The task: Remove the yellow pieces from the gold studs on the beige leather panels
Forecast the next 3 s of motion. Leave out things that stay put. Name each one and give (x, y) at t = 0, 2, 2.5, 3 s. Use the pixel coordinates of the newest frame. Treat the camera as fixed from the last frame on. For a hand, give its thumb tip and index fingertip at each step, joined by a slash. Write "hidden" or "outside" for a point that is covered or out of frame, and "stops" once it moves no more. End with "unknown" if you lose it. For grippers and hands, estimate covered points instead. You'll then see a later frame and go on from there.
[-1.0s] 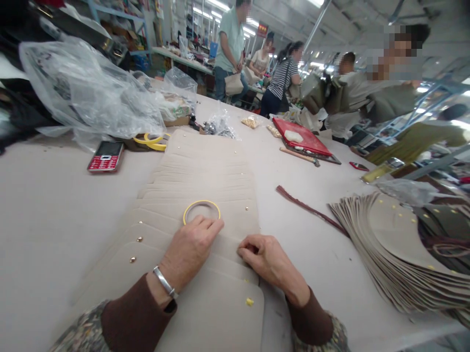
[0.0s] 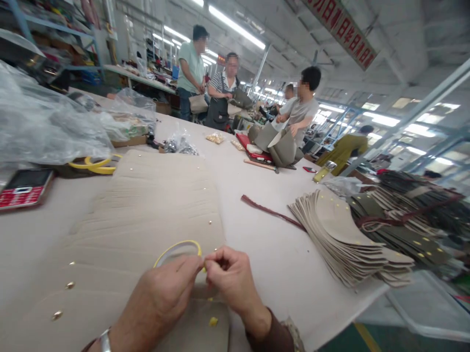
roll of yellow tape: (178, 260) hidden hidden (180, 237)

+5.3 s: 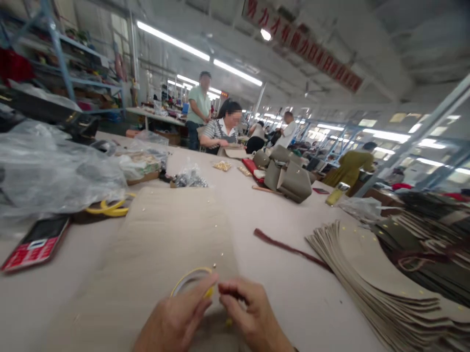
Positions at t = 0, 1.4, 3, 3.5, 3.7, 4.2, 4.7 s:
roll of yellow tape: hidden (188, 299) (188, 308) (182, 292) (180, 287) (176, 275) (177, 274)
right hand: (224, 303)/(215, 300) (225, 306)/(224, 315) (222, 309)/(213, 304) unknown

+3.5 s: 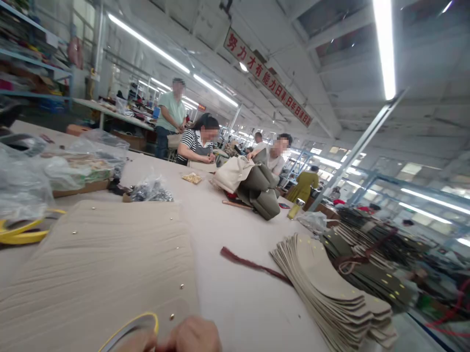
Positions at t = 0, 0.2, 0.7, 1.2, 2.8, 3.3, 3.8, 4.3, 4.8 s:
roll of yellow tape: (117, 348) (115, 340) (111, 324) (112, 321) hidden hidden hidden outside (136, 347)

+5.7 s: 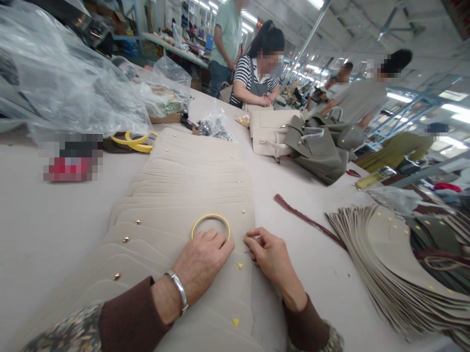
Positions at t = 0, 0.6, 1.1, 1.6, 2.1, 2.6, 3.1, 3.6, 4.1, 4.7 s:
roll of yellow tape: (211, 231) (213, 236) (216, 237) (214, 230) (211, 226) (199, 210) (195, 207) (218, 226) (217, 229) (210, 225)
left hand: (223, 251)/(224, 255) (228, 253)/(228, 259) (233, 254)/(240, 234) (228, 246)/(230, 253) (222, 248)/(223, 250) (214, 227)/(215, 231) (208, 223)/(213, 225) (232, 244)/(236, 231) (231, 245)/(231, 252) (220, 245)/(222, 250)
right hand: (248, 239)/(247, 240) (248, 246)/(244, 251) (242, 251)/(235, 247) (241, 244)/(237, 249) (242, 226)/(239, 233) (246, 229)/(241, 231) (242, 249)/(238, 255) (241, 243)/(232, 243) (241, 239)/(238, 245) (244, 242)/(242, 247)

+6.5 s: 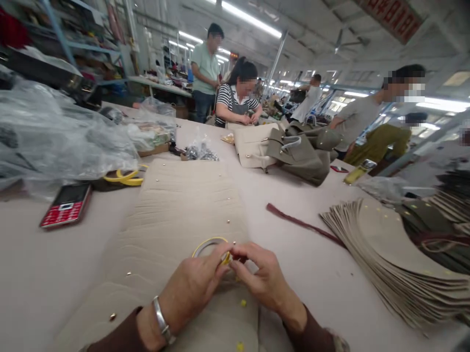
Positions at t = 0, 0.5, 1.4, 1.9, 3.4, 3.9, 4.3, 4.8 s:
roll of yellow tape: (211, 253) (211, 247) (208, 236) (200, 226) (211, 241) stops
left hand: (227, 263)/(235, 247) (226, 254)/(228, 261) (222, 253)/(225, 256) (212, 239)/(215, 242) (223, 254)/(227, 258) (227, 261)/(229, 268) (227, 264)/(227, 270) (226, 260)/(226, 266)
right hand: (239, 263)/(231, 259) (239, 256)/(231, 262) (239, 241)/(235, 246) (241, 245)/(237, 247) (239, 254)/(233, 258) (243, 249)/(246, 256) (242, 261)/(242, 269) (245, 260)/(244, 257)

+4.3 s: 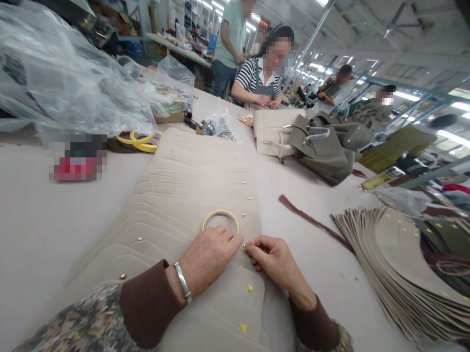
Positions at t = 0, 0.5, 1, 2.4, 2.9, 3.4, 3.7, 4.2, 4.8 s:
roll of yellow tape: (220, 227) (219, 225) (221, 227) (218, 214) (211, 210) (209, 204) (209, 204) (224, 219) (226, 222)
left hand: (233, 247)/(232, 253) (232, 243)/(232, 249) (236, 245)/(234, 252) (234, 232)/(233, 237) (223, 226)/(225, 230) (220, 218)/(224, 222) (219, 218)/(224, 223) (237, 234)/(247, 220) (238, 236)/(237, 246)
right hand: (248, 247)/(246, 254) (251, 246)/(250, 243) (247, 241)/(244, 248) (249, 227)/(248, 231) (246, 225)/(243, 228) (247, 225)/(243, 228) (249, 235)/(244, 240) (251, 235)/(243, 227) (247, 239)/(243, 242)

